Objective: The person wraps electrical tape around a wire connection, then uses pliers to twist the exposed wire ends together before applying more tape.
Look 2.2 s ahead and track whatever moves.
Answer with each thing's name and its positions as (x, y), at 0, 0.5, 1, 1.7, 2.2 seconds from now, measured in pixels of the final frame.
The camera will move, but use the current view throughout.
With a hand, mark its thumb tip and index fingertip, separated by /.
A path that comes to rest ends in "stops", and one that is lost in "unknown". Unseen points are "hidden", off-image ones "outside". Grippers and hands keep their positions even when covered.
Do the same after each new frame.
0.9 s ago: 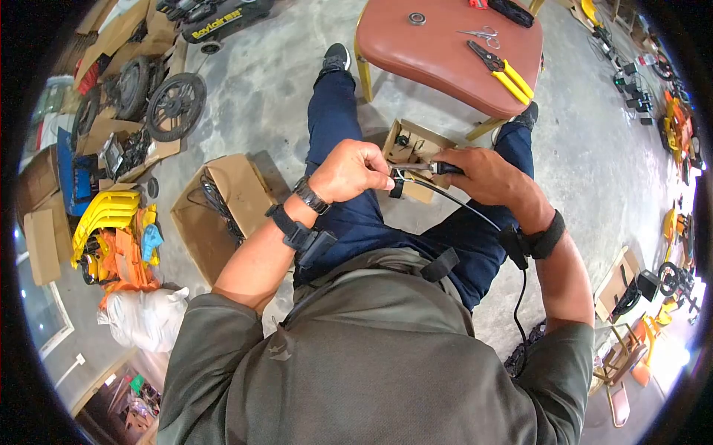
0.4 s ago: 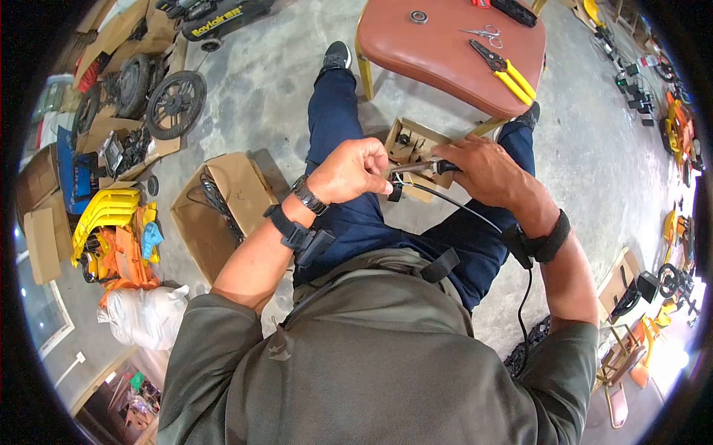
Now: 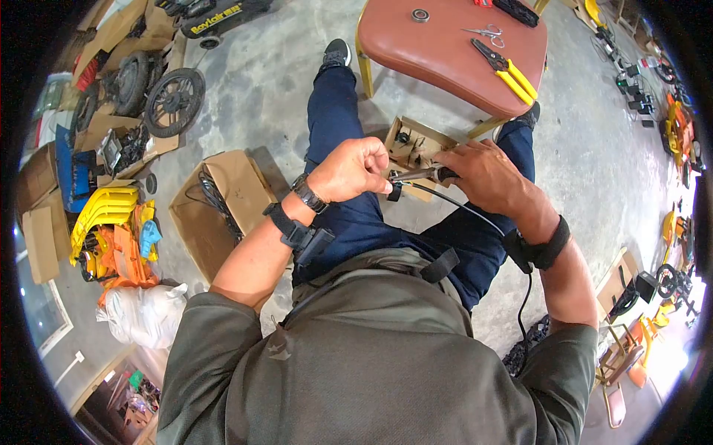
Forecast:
black-handled soldering iron: (430, 174) (426, 177) (421, 179) (428, 173) (442, 146)
small black switch with cable: (396, 190) (392, 196) (388, 202) (396, 189) (414, 156)
left hand: (389, 190)/(384, 170) (384, 198)/(382, 176) (379, 203)/(378, 180) (387, 188)/(382, 180) (408, 152)/(396, 155)
right hand: (452, 179)/(440, 160) (448, 184)/(429, 164) (444, 187)/(421, 167) (450, 182)/(448, 161) (467, 151)/(468, 145)

